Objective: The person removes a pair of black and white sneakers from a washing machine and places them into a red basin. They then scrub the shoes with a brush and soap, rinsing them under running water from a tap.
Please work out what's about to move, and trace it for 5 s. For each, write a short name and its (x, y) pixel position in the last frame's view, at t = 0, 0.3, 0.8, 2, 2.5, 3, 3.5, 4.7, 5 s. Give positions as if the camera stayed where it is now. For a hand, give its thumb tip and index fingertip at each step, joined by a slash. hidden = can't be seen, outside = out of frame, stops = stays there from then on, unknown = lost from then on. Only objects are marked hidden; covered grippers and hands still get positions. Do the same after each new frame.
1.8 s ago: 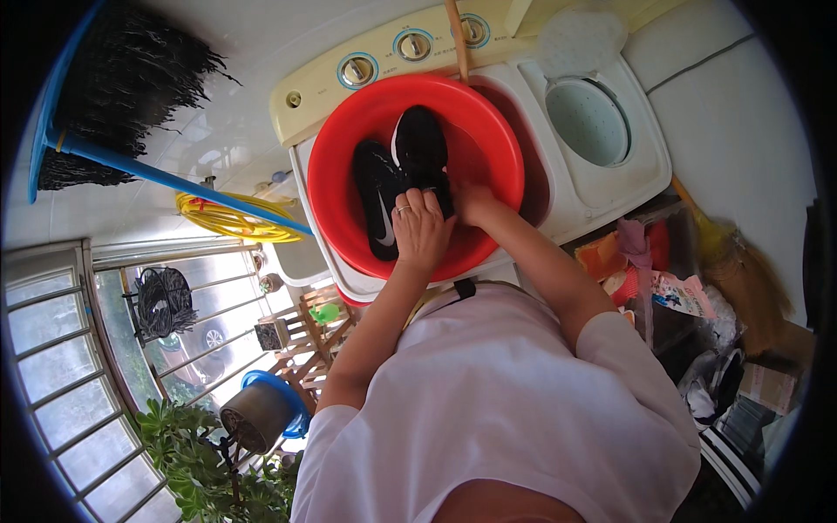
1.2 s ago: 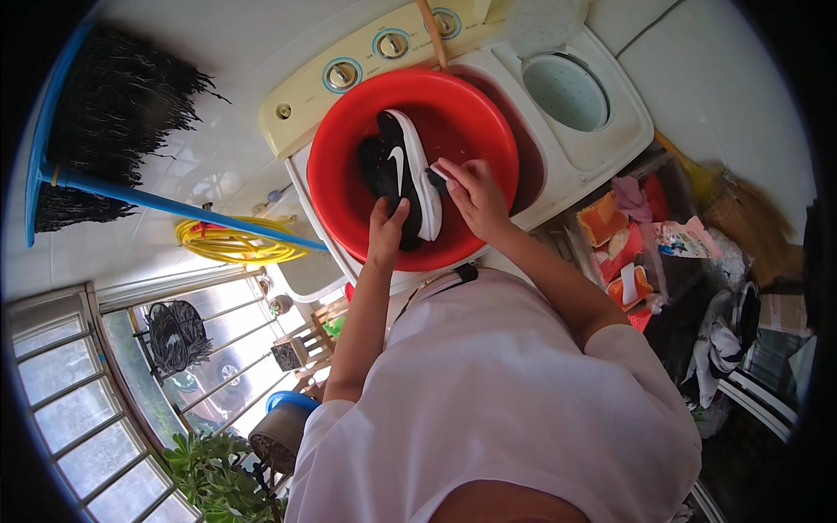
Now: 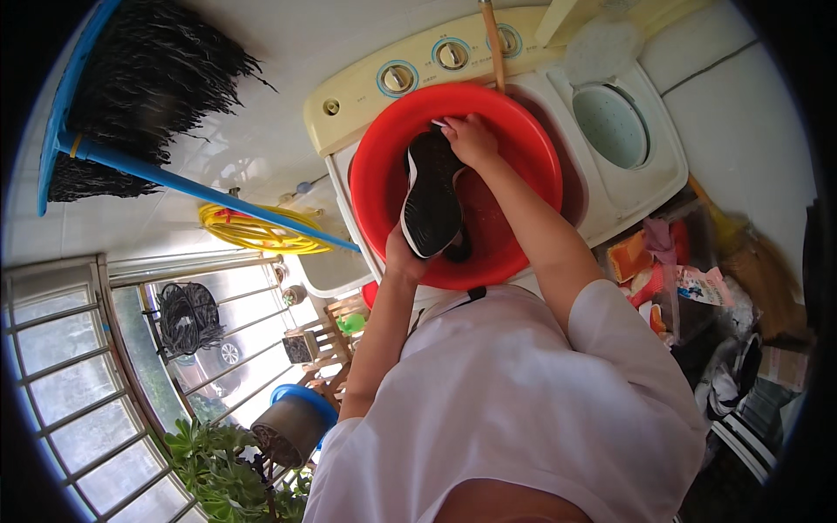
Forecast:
black and white sneaker: (432, 194) (431, 198) (443, 196) (470, 186) (467, 189) (478, 152) (469, 142) (460, 190) (468, 187)
pink scrub brush: (442, 127) (435, 179) (465, 163) (505, 204) stops
soap bar in white wrap: hidden hidden hidden (642, 273) (565, 201) (507, 205) (450, 168) (449, 137) (474, 95)
left hand: (409, 214)/(425, 201) (410, 216)/(425, 200) (415, 206)/(423, 202) (458, 218)/(447, 200) (443, 200)/(441, 193) (460, 218)/(442, 173) (453, 208)/(456, 177) (436, 206)/(428, 170) (448, 212)/(450, 177)
right hand: (443, 131)/(444, 117) (441, 195)/(436, 170) (466, 183)/(468, 162) (634, 277)/(652, 265) (555, 215)/(563, 186) (500, 180)/(495, 158) (447, 174)/(446, 157) (439, 144)/(437, 136) (454, 103)/(451, 90)

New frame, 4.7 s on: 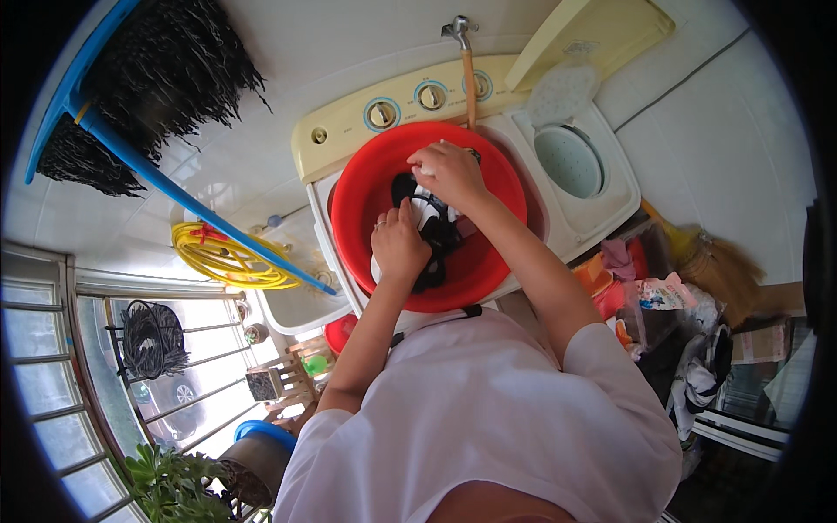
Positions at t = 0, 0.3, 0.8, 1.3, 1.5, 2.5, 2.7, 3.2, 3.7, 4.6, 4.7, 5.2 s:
black and white sneaker: (433, 220) (441, 217) (436, 214) (438, 211) (418, 195) (442, 213) (444, 211) (451, 209) (435, 209) (427, 191) (428, 189) (437, 206)
soap bar in white wrap: (426, 169) (453, 130) (441, 115) (469, 119) (465, 165) (466, 132) (472, 148) (494, 148) (487, 141) (426, 227) (429, 228) (445, 165)
left hand: (410, 235)/(404, 200) (422, 240)/(424, 208) (421, 245)/(431, 222) (424, 251)/(437, 224) (410, 234)/(422, 210) (417, 230)/(406, 193) (423, 230)/(406, 189) (432, 231)/(416, 191) (409, 234)/(410, 207) (396, 235)/(406, 206) (397, 235)/(407, 206) (429, 235)/(427, 209)
right hand: (417, 175)/(416, 168) (434, 137)/(433, 125) (433, 124)/(434, 109) (457, 128)/(459, 108) (453, 169)/(454, 143) (435, 138)/(464, 118) (437, 153)/(468, 133) (471, 139)/(469, 140) (456, 144)/(467, 124) (416, 234)/(415, 212) (417, 237)/(417, 213) (436, 166)/(439, 155)

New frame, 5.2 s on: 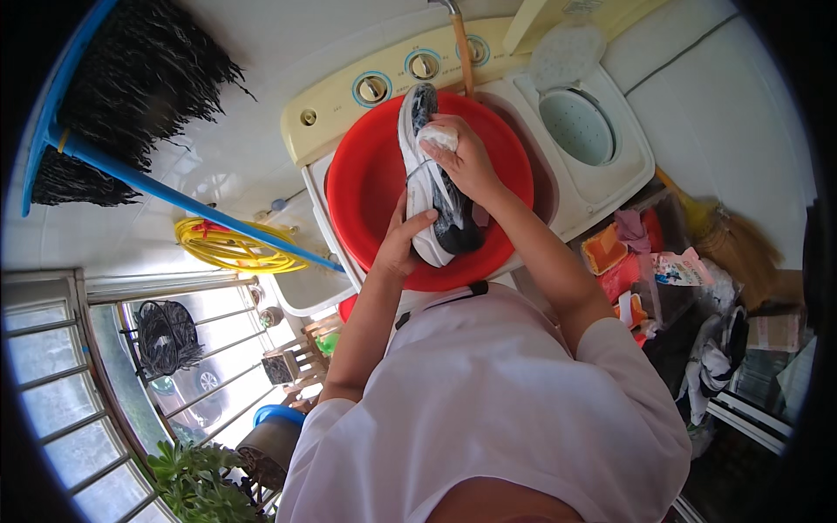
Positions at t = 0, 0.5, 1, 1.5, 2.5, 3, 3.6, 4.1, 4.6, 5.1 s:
black and white sneaker: (434, 180) (409, 130) (419, 147) (434, 176) (406, 177) (437, 215) (395, 162) (396, 154) (390, 161) (366, 177)
soap bar in white wrap: (438, 137) (473, 150) (498, 171) (434, 213) (433, 169) (445, 170) (447, 187) (448, 201) (453, 205) (458, 209)
left hand: (426, 213)/(425, 184) (422, 157)/(442, 140) (407, 176)/(433, 156) (400, 206)/(418, 199) (411, 226)/(394, 176) (410, 195)/(413, 171) (436, 175)/(436, 164) (402, 180)/(360, 153) (391, 187)/(392, 161) (360, 194)/(365, 177)
right hand: (428, 139)/(431, 128) (438, 156)/(451, 137) (470, 156)/(466, 143) (410, 213)/(417, 190) (416, 197)/(426, 160) (431, 193)/(429, 171) (442, 206)/(444, 199) (430, 178)/(421, 170) (425, 219)/(404, 205) (449, 199)/(436, 188)

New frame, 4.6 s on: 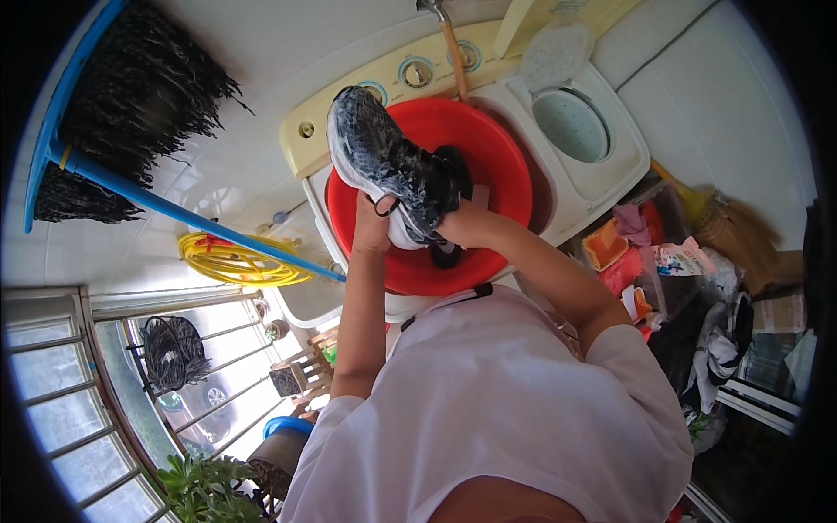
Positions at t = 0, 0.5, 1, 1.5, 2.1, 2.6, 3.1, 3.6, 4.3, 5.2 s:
black and white sneaker: (390, 167) (367, 185) (389, 195) (375, 206) (346, 200) (342, 205) (344, 203) (354, 203) (356, 212) (412, 207)
pink scrub brush: (480, 197) (480, 197) (480, 197) (480, 197) (480, 197) (471, 193) (415, 234) (440, 185) (448, 196) (474, 147)
soap bar in white wrap: (454, 208) (460, 212) (445, 115) (428, 218) (428, 218) (428, 218) hidden hidden hidden (450, 162)
left hand: (392, 193)/(392, 167) (362, 202)/(366, 185) (370, 192)/(396, 182) (358, 200)/(387, 191) (332, 201)/(355, 186) (327, 211)/(347, 194) (321, 210)/(343, 193) (333, 205)/(363, 188) (337, 212)/(362, 198) (391, 187)/(424, 183)
right hand: (427, 224)/(405, 211) (450, 203)/(437, 192) (425, 121)/(424, 105) (426, 189)/(423, 162) (420, 222)/(407, 192) (470, 206)/(471, 184) (425, 244)/(425, 227) (443, 213)/(446, 201) (446, 220)/(457, 205) (446, 178)/(443, 161)

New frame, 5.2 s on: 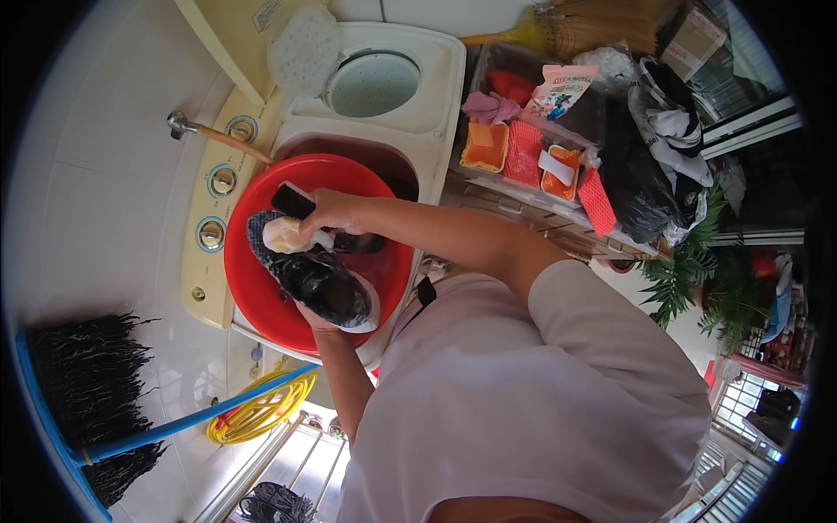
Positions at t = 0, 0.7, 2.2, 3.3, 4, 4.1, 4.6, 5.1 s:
black and white sneaker: (314, 275) (303, 268) (313, 273) (327, 260) (311, 266) (313, 261) (290, 265) (296, 266)
pink scrub brush: (294, 201) (499, 145) (260, 281) (247, 263) (265, 249) (245, 225) (241, 212) (203, 251)
left hand: (286, 276)/(304, 250) (272, 283)/(303, 249) (311, 266)/(311, 255) (331, 265)/(298, 251) (320, 277)/(319, 257) (319, 279)/(321, 256) (293, 283)/(283, 250) (277, 256)/(259, 266)
right hand: (306, 237)/(296, 224) (484, 159)/(507, 141) (276, 265)/(249, 273) (269, 248)/(242, 250) (286, 246)/(256, 249) (273, 228)/(243, 227) (257, 237)/(242, 216) (226, 248)/(193, 230)

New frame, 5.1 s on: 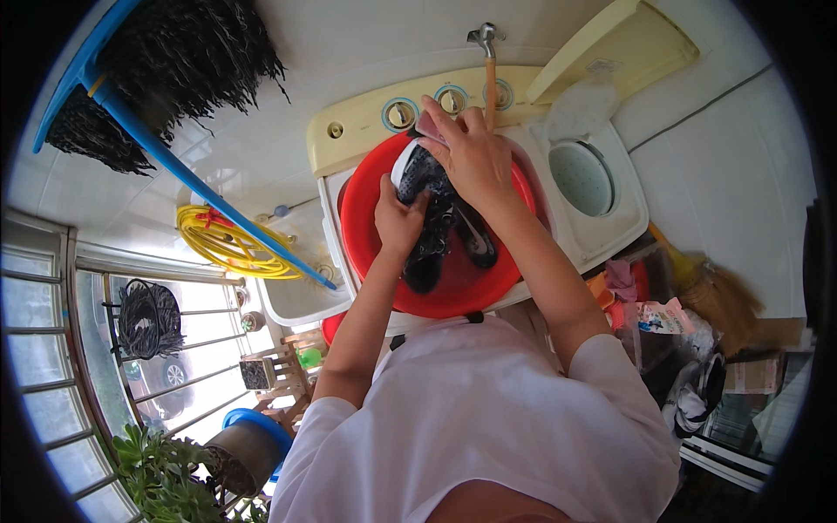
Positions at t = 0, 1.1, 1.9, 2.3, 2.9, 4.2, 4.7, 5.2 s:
pink scrub brush: (429, 127) (423, 176) (468, 129) (445, 120) (432, 127) (444, 177) (432, 170) (453, 160)
left hand: (426, 190)/(404, 177) (434, 192)/(417, 175) (440, 181)/(424, 165) (427, 181)/(415, 167) (408, 176)/(420, 175) (410, 178)/(425, 175) (430, 195)/(437, 178) (417, 192)/(426, 179)
right hand: (426, 144)/(428, 103) (432, 186)/(416, 163) (460, 147)/(459, 118) (443, 143)/(435, 110) (435, 149)/(430, 118) (444, 191)/(431, 165) (441, 178)/(418, 165) (455, 179)/(443, 159)

